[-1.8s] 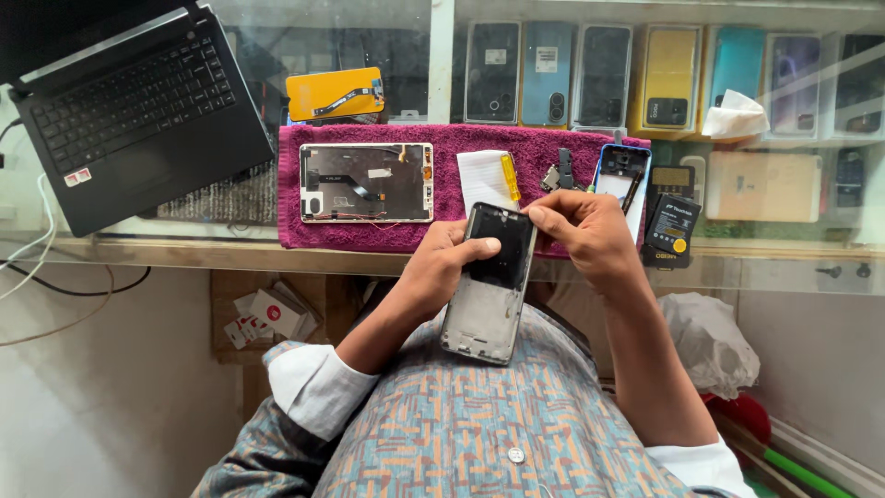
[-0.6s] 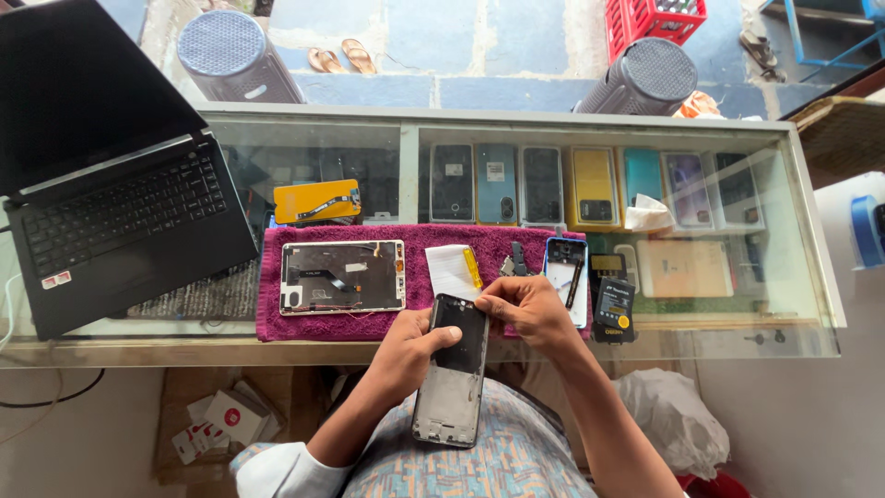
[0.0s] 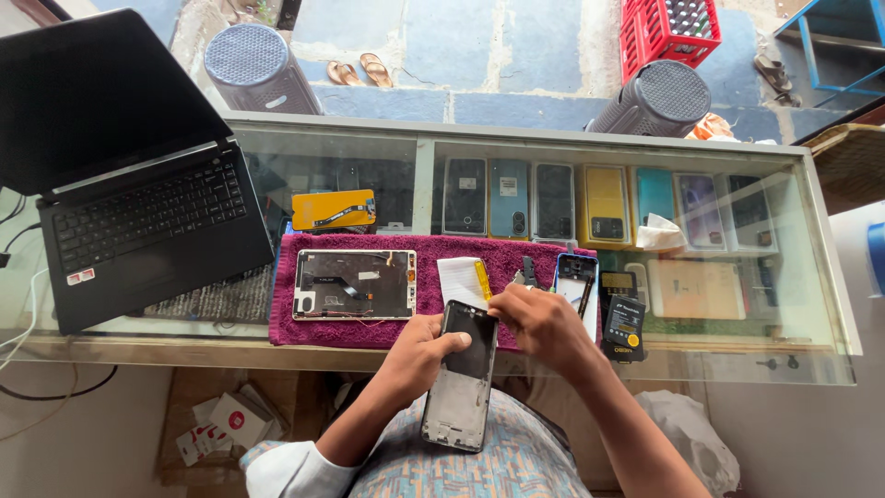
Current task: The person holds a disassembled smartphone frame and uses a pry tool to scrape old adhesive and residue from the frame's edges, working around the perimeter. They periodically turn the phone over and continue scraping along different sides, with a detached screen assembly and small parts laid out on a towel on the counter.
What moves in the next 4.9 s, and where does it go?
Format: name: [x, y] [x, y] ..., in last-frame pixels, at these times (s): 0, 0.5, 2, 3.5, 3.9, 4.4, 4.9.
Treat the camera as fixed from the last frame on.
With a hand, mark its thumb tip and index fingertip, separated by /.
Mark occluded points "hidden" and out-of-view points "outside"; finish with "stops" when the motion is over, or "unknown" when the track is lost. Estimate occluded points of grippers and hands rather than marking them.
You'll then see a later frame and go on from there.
black and silver smartphone frame: [460, 376] [463, 372] [475, 359] [478, 363] [477, 364] [471, 359] [479, 356]
left hand: [465, 340]/[477, 338] [468, 334]/[481, 335] [477, 331]/[478, 326] [481, 333]/[476, 340] [479, 335]/[474, 340] [471, 327]/[471, 329] [481, 328]/[482, 328]
right hand: [493, 311]/[497, 307] [495, 317]/[508, 318] [506, 295]/[498, 309] [503, 294]/[508, 296] [498, 302]/[507, 303] [512, 345]/[532, 356] [507, 328]/[500, 311]

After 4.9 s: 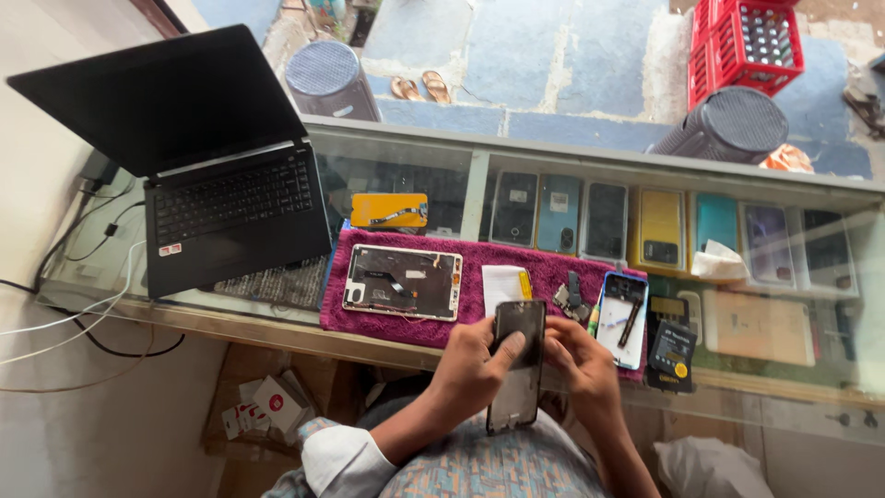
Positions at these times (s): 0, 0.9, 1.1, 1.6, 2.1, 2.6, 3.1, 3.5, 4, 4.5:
black and silver smartphone frame: [516, 365] [502, 371] [500, 368] [494, 368] [495, 377] [489, 383] [491, 385] [489, 350] [487, 336] [469, 338]
left hand: [520, 336]/[521, 337] [507, 340]/[508, 337] [504, 338]/[500, 342] [498, 336]/[504, 339] [501, 343]/[512, 345] [495, 348]/[506, 351] [500, 351]/[509, 358] [474, 305]/[498, 327] [419, 311]/[468, 314] [452, 339]/[465, 339]
right hand: [546, 342]/[541, 324] [534, 304]/[527, 320] [533, 302]/[524, 316] [541, 301]/[541, 301] [521, 312]/[523, 321] [516, 321]/[520, 328] [518, 329]/[521, 342] [537, 318]/[530, 326] [543, 323]/[530, 328] [527, 302]/[538, 294]

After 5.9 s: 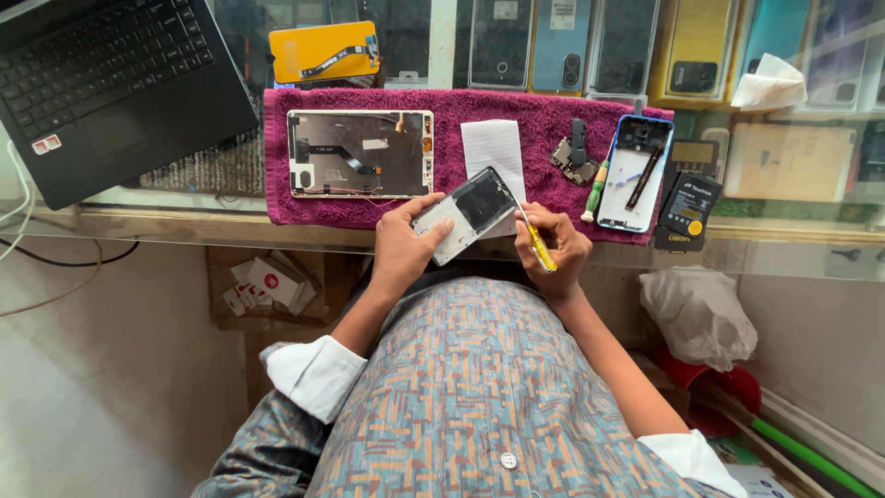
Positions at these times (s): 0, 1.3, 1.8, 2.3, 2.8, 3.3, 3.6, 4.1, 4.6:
yellow-handled screwdriver: [539, 248] [537, 245] [538, 249] [539, 243] [539, 243] [536, 240] stops
left hand: [449, 224]/[442, 198] [458, 223]/[455, 186] stops
right hand: [520, 221]/[530, 216] [520, 219]/[523, 202] [521, 224]/[520, 207] [518, 221]/[521, 206] [516, 220]/[520, 206] [513, 218]/[516, 203] [512, 214]/[512, 198] stops

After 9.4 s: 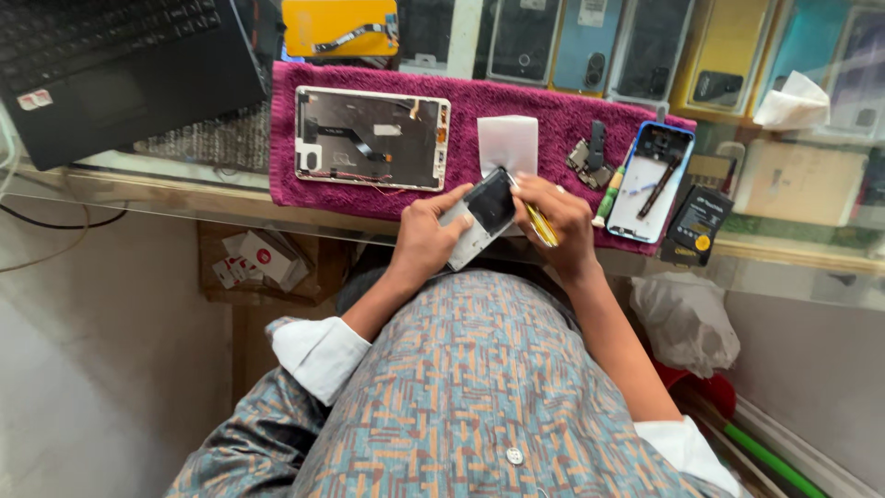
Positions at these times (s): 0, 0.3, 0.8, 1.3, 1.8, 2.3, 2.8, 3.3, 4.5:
yellow-handled screwdriver: [541, 227] [542, 222] [541, 221] [538, 214] [548, 222] [540, 215] [545, 222] [538, 214] [542, 148]
right hand: [516, 199]/[518, 188] [517, 200]/[518, 189] [516, 198]/[517, 185] [515, 196]/[517, 183] [516, 196]/[517, 184] [511, 195]/[513, 183] [515, 195]/[516, 184] [511, 191]/[509, 179] [516, 178]/[510, 170]

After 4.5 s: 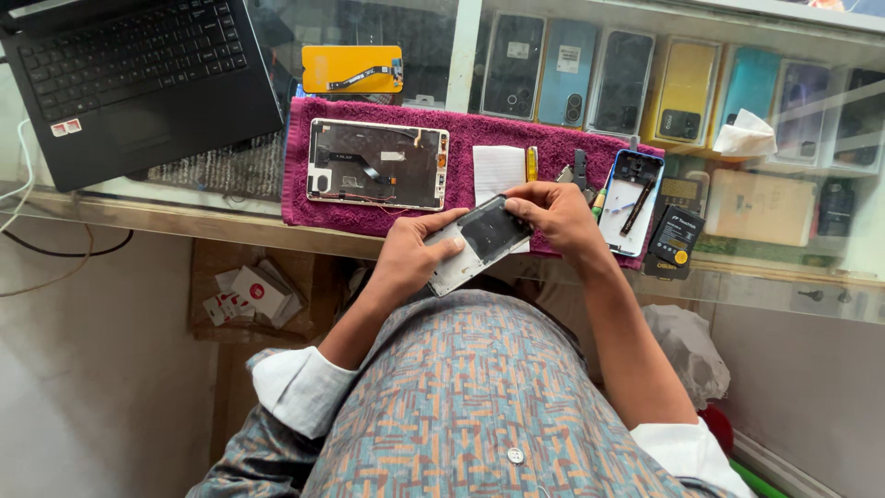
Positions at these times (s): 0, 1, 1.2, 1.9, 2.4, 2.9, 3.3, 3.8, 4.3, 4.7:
black and silver smartphone frame: [477, 243] [484, 261] [487, 260] [494, 262] [494, 234] [474, 210] [468, 205] [464, 208] [469, 212] [469, 215]
left hand: [461, 244]/[469, 213] [469, 258]/[479, 227] [473, 257]/[483, 224] [477, 257]/[494, 231] [442, 180]/[465, 176] [488, 209]/[481, 165] [477, 204]/[479, 166] [473, 205]/[479, 175] [478, 209]/[485, 179] [477, 212]/[484, 181]
right hand: [508, 202]/[502, 196] [518, 212]/[522, 217] [528, 208]/[526, 217] [564, 227]/[557, 217] [552, 216]/[548, 224] [536, 221]/[532, 230] [528, 220]/[522, 234] [518, 226]/[520, 242] [521, 229]/[521, 249] [522, 239]/[516, 246]

